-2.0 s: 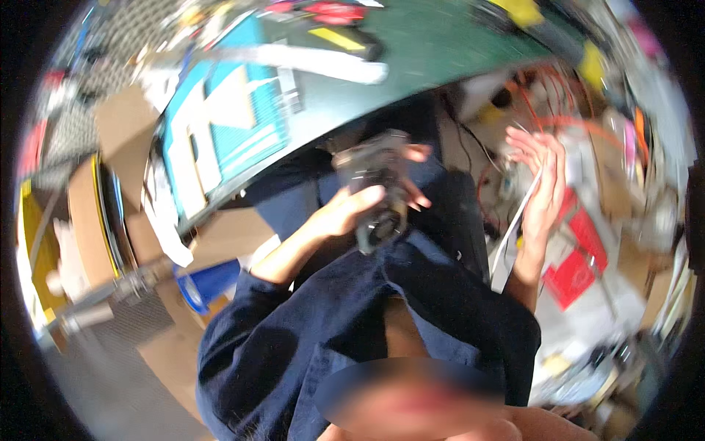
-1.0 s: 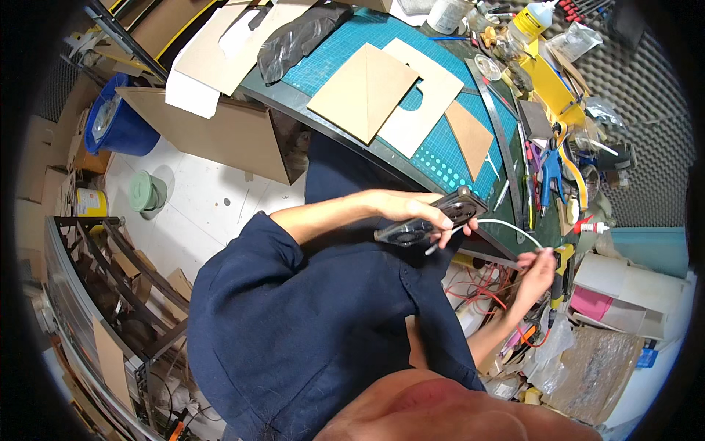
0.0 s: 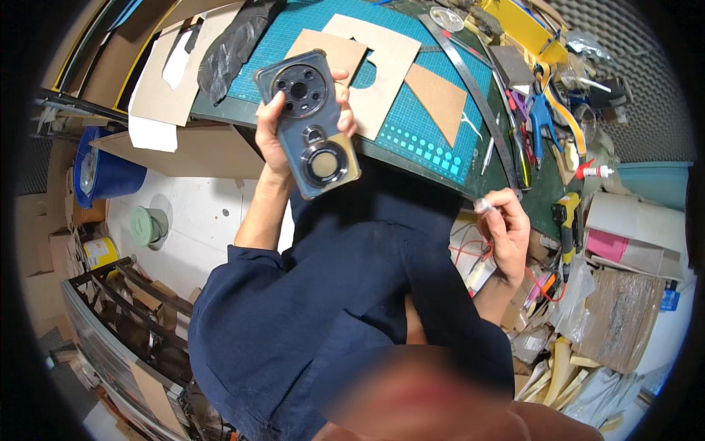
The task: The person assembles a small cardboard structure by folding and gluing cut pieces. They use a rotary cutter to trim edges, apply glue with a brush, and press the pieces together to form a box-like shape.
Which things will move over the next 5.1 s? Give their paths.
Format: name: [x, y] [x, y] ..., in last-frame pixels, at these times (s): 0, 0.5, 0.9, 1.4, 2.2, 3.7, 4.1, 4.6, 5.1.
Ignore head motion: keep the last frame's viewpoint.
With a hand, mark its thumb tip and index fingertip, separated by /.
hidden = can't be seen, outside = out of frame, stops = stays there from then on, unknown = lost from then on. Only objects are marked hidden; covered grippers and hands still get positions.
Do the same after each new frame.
smartphone in clear case with ring holder: [310, 125] [337, 101] [348, 106] [341, 105] [408, 151] [546, 197] [545, 188] stops
white charging cable: [484, 206] [413, 156] [402, 144] [410, 142] [447, 206] hidden hidden [531, 235] [531, 235]
triangular brown cardboard piece: [347, 57] [347, 57] [347, 57] [347, 57] [347, 57] [340, 70] [320, 67] stops
rectangular tan cardboard sheet: [318, 53] [318, 53] [318, 53] [318, 53] [318, 53] [323, 71] [303, 69] [297, 72] [296, 75]
left hand: [273, 95]/[345, 75] [289, 80]/[332, 69] [297, 76]/[347, 69] [288, 77]/[336, 55] [406, 150]/[432, 106] [333, 95]/[305, 50] [320, 89]/[292, 48] [325, 91]/[296, 52] [327, 90]/[298, 53]
right hand: [489, 209]/[482, 205] [416, 169]/[408, 155] [406, 157]/[407, 142] [421, 159]/[418, 132] [407, 214]/[447, 149] [530, 205]/[554, 218] [533, 195]/[554, 203] [482, 150]/[499, 135] [424, 107]/[456, 82]

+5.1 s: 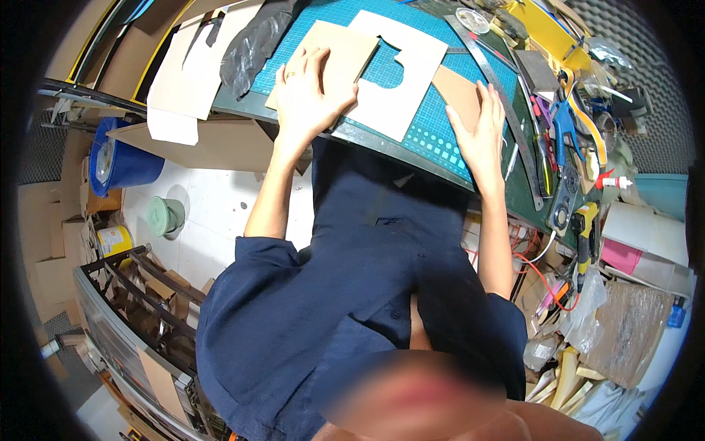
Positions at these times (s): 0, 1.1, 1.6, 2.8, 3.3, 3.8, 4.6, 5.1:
triangular brown cardboard piece: [459, 97] [484, 97] [487, 86] [448, 80] [467, 115] [444, 111] [443, 111] [452, 112]
triangular brown cardboard piece: [346, 65] [354, 58] [445, 79] [432, 68] [467, 108] [449, 110] [460, 110] [470, 113]
left hand: [352, 88]/[323, 50] [357, 93]/[330, 49] [407, 116]/[416, 42] [392, 69]/[420, 62] [442, 115]/[449, 94] [425, 122]/[433, 104] [423, 123]/[435, 94] [419, 122]/[454, 105]
right hand: [450, 110]/[482, 85] [474, 116]/[510, 101] [511, 103]/[481, 81] [482, 93]/[447, 82] [478, 135]/[473, 112] [455, 127]/[456, 114] [451, 120]/[455, 107] [452, 121]/[460, 94]

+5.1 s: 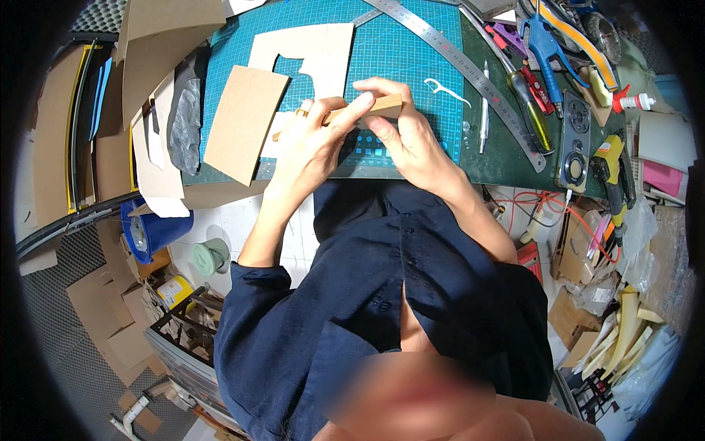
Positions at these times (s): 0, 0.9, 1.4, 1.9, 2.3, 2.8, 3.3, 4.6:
triangular brown cardboard piece: [372, 105] [377, 103] [381, 105] [330, 93] [296, 117] [292, 130] [328, 142] [347, 125]
triangular brown cardboard piece: [371, 110] [376, 108] [380, 110] [326, 98] [293, 123] [289, 136] [323, 143] [341, 123]
left hand: [349, 127]/[369, 96] [349, 127]/[369, 96] [348, 130]/[373, 98] [317, 122]/[302, 73] [290, 147]/[246, 96] [289, 153]/[245, 106] [309, 142]/[304, 91] [333, 93]/[351, 69]
right hand: [368, 120]/[367, 82] [368, 121]/[375, 89] [365, 121]/[380, 73] [363, 132]/[366, 102] [338, 170]/[361, 133] [340, 168]/[347, 153] [334, 174]/[343, 112] [372, 68]/[380, 49]

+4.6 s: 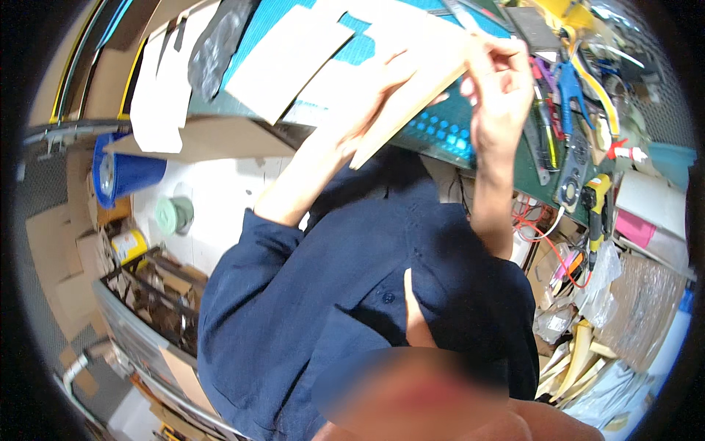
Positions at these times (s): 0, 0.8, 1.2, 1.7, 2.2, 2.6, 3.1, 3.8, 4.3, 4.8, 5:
triangular brown cardboard piece: [416, 88] [429, 67] [493, 71] [447, 60] [445, 61] [454, 65] [455, 70] [447, 58] [447, 55] [460, 55] [456, 54]
triangular brown cardboard piece: [411, 85] [423, 71] [489, 76] [442, 63] [439, 62] [449, 65] [449, 69] [440, 58] [441, 54] [454, 55] [449, 53]
left hand: [415, 57]/[423, 46] [405, 87]/[371, 17] [442, 78]/[490, 51] [463, 56]/outside [470, 65]/[427, 23] [469, 62]/[441, 13] [468, 84]/[440, 18] [461, 102]/[439, 31] [458, 99]/[432, 33] [468, 100]/[443, 35] [464, 102]/[442, 38]
right hand: [471, 49]/[478, 39] [454, 117]/[479, 92] [491, 104]/[504, 84] [466, 114]/[475, 108] [462, 118]/[471, 114] [454, 121]/[465, 119] [448, 130]/[461, 121] [448, 131]/[457, 126] stops

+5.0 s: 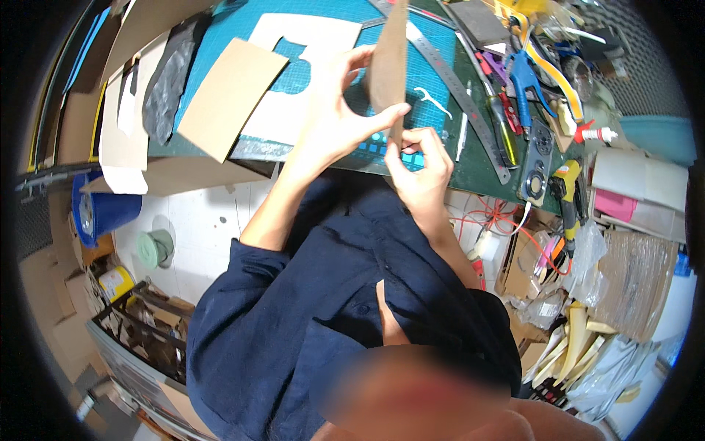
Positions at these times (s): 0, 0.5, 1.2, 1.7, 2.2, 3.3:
triangular brown cardboard piece: [392, 65] [381, 71] [360, 83] [310, 92] [273, 80] [391, 76]
triangular brown cardboard piece: [386, 65] [375, 73] [356, 83] [307, 99] [272, 87] [384, 76]
left hand: [404, 114]/[375, 51] [392, 112]/[369, 54] [327, 124]/[329, 41] [256, 81]/[261, 61] [233, 81]/[226, 55] [390, 113]/[386, 53]
right hand: [393, 144]/[404, 141] [389, 142]/[403, 143] [391, 130]/[385, 122] [352, 83]/[334, 101] [315, 74]/[298, 91] [378, 126]/[387, 61]

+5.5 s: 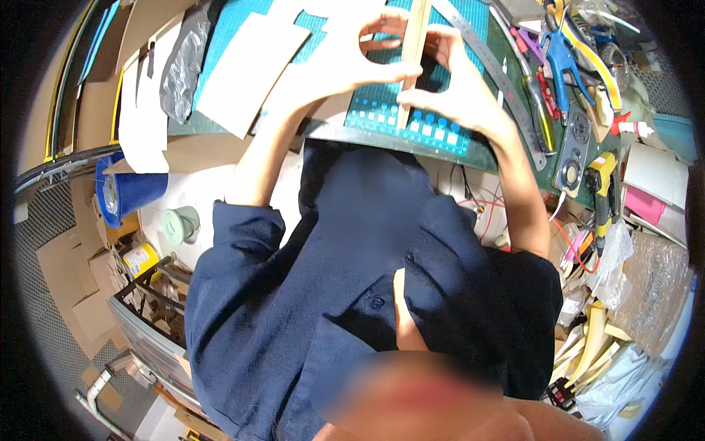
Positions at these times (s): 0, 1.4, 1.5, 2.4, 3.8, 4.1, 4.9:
triangular brown cardboard piece: [418, 49] [424, 38] [427, 36] [448, 38] [455, 49] [423, 50] [405, 71]
triangular brown cardboard piece: [411, 49] [417, 37] [419, 35] [443, 36] [448, 46] [417, 48] [400, 71]
left hand: [404, 82]/[397, 21] [412, 98]/[413, 26] [413, 98]/[414, 27] [434, 82]/[424, 26] [394, 79]/[385, 14] [415, 97]/[407, 25] [414, 88]/[406, 26]
right hand: [397, 99]/[419, 32] [403, 111]/[415, 46] [404, 111]/[413, 48] [420, 104]/[432, 55] [412, 113]/[429, 30] [397, 119]/[412, 56] [392, 116]/[399, 48]

